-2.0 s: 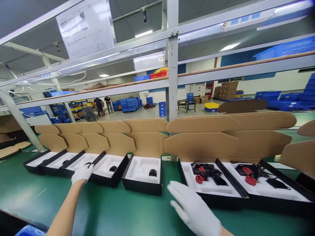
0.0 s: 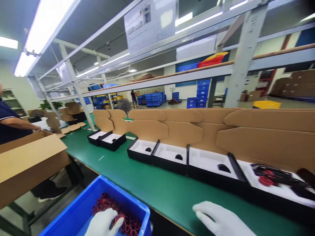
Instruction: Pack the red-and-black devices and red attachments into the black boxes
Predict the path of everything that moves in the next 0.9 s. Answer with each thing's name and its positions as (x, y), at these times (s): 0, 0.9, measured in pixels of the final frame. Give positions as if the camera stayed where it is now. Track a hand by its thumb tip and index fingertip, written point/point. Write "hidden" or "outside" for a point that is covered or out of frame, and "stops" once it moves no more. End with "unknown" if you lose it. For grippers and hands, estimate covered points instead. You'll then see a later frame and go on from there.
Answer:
left hand: (125, 220)/(120, 222) (182, 154)/(180, 164)

